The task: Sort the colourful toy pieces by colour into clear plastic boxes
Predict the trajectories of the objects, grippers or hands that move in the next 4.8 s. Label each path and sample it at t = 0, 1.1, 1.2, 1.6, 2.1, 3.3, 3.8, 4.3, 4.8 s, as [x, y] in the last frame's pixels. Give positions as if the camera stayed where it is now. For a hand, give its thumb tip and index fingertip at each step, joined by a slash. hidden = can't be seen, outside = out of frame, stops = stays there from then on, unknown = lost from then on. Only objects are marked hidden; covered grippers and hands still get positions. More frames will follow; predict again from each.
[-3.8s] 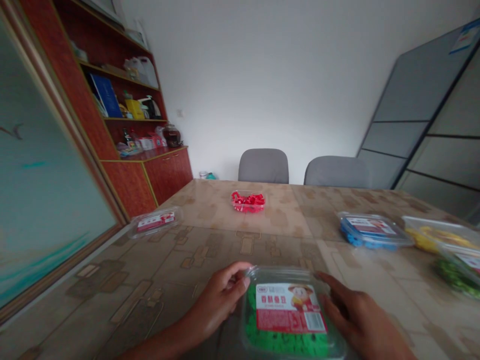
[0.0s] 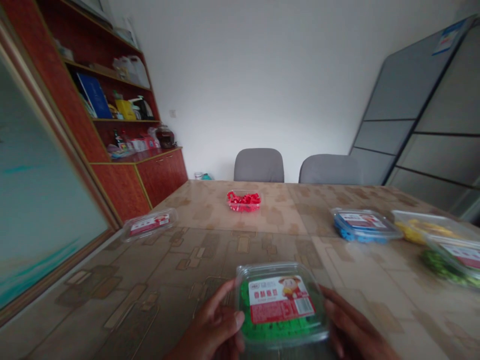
clear lid with red and white cartoon label: [281, 300] [278, 289] [277, 290] [279, 289] [286, 286] [279, 285] [319, 276] [383, 270] [390, 259]
clear box of green toy pieces: [281, 314] [278, 305] [277, 306] [281, 304] [287, 301] [281, 299] [320, 289] [384, 282] [390, 270]
left hand: [243, 306]/[236, 281] [274, 338]/[268, 268] [272, 340]/[267, 269] [271, 338]/[270, 272] [273, 334]/[296, 287] [269, 333]/[271, 269] [310, 317]/[310, 265] [399, 314]/[381, 268] [364, 281]/[364, 251]

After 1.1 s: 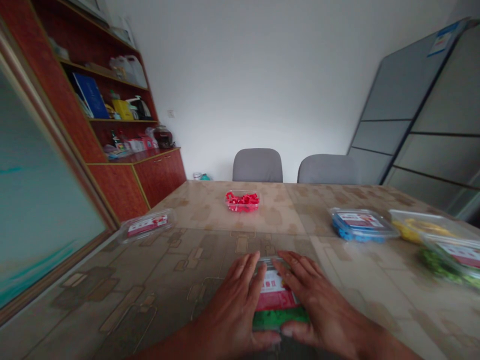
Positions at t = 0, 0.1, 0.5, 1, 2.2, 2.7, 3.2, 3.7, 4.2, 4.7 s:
clear lid with red and white cartoon label: [276, 290] [275, 290] [277, 290] [284, 286] [277, 286] [317, 276] [379, 270] [387, 259] [395, 257] [395, 257]
clear box of green toy pieces: [276, 306] [275, 307] [279, 305] [285, 302] [279, 300] [318, 289] [381, 281] [387, 269] [392, 267] [392, 267]
left hand: [272, 339]/[266, 269] [270, 341]/[265, 269] [269, 339]/[268, 272] [271, 335]/[294, 288] [267, 335]/[269, 269] [308, 317]/[308, 265] [395, 313]/[378, 267] [361, 281]/[361, 251] [234, 201]/[232, 195] [230, 196]/[228, 195]
right hand: [284, 334]/[273, 265] [284, 333]/[274, 265] [288, 288]/[279, 255] [315, 285]/[312, 299] [305, 348]/[276, 261] [351, 318]/[307, 256] [403, 296]/[379, 258] [405, 282]/[394, 253] [344, 260]/[331, 237] [263, 205]/[262, 203]

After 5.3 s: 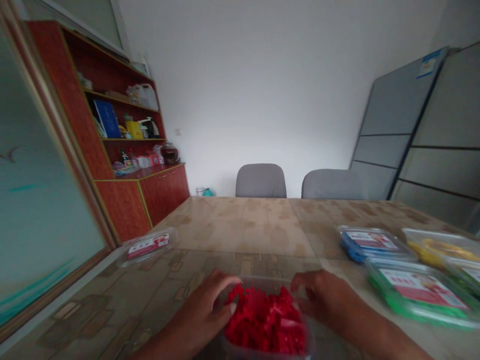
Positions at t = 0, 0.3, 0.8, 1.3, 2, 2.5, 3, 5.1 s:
left hand: [231, 304]/[241, 285] [236, 302]/[246, 287] [232, 296]/[245, 285] [232, 296]/[248, 283] [234, 288]/[243, 278] [239, 291]/[250, 289] [237, 307]/[251, 305] [125, 251]/[125, 251]
right hand: [300, 308]/[292, 306] [270, 306]/[260, 295] [273, 302]/[263, 300] [274, 315]/[264, 310] [273, 302]/[262, 307] [276, 288]/[267, 294] [269, 303]/[256, 307] [285, 283]/[277, 288]

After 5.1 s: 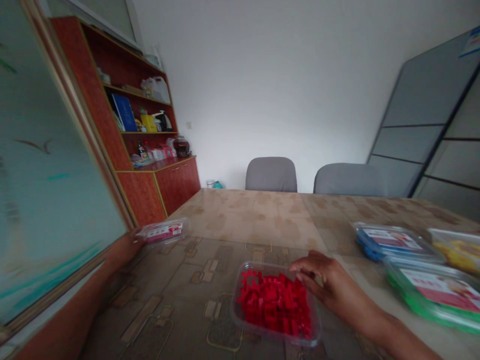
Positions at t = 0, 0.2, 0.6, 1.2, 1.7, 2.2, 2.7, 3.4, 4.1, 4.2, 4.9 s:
clear box of red toy pieces: [275, 304] [275, 304] [275, 304] [275, 304] [275, 304] [275, 304] [275, 304] [275, 304] [275, 304] [275, 304] [286, 317]
clear lid with crimson and white label: [163, 232] [174, 242] [231, 297] [264, 286] [275, 296] [275, 297] [277, 294] [271, 270] [275, 294] [275, 294] [285, 305]
right hand: [297, 274]/[290, 279] [301, 270]/[293, 273] [298, 273]/[287, 265] [298, 283]/[290, 256] [309, 312]/[303, 272] [306, 306]/[301, 268] [306, 280]/[298, 268] [331, 278]/[313, 255] [306, 282]/[301, 264] [304, 282]/[300, 266] [313, 274]/[302, 278]

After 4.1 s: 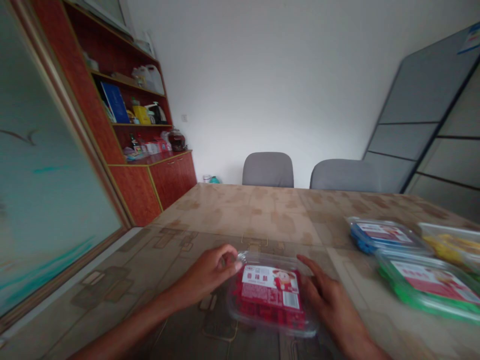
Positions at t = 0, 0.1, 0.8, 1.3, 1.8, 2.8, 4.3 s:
clear box of red toy pieces: [271, 299] [271, 299] [281, 308] [285, 309] stops
clear lid with crimson and white label: [271, 287] [270, 287] [280, 297] [284, 297] [283, 292] [271, 280] [283, 292]
left hand: [239, 262]/[237, 260] [241, 268]/[240, 264] [250, 283]/[248, 276] [254, 283]/[252, 276] [250, 281]/[250, 271] [249, 278]/[247, 271] [253, 278]/[251, 270]
right hand: [301, 275]/[297, 257] [299, 275]/[295, 259] [307, 267]/[297, 270] [307, 263]/[302, 275] [316, 264]/[313, 282] [305, 279]/[297, 282] [316, 248]/[305, 256]

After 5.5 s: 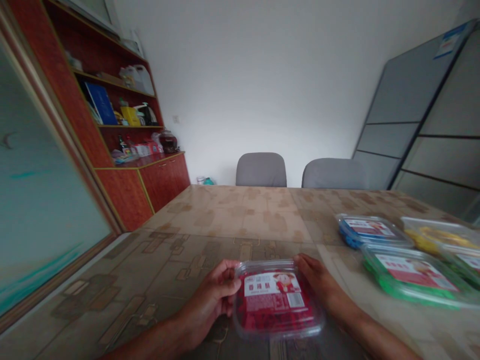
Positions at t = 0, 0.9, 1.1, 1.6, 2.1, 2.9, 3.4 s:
clear box of red toy pieces: [277, 305] [275, 304] [275, 303] [279, 303] [282, 308] [285, 307] [363, 344]
clear lid with crimson and white label: [275, 293] [274, 292] [274, 291] [277, 292] [280, 295] [283, 294] [360, 328]
left hand: [245, 282]/[242, 272] [243, 266]/[241, 270] [242, 265]/[244, 267] outside/[284, 283] [276, 346]/[291, 293] [279, 359]/[293, 297] outside/[374, 341]
right hand: [292, 258]/[297, 273] [291, 257]/[295, 268] [291, 257]/[296, 268] [291, 257]/[295, 270] [307, 294]/[293, 282] [311, 290]/[295, 282] [386, 321]/[365, 305]

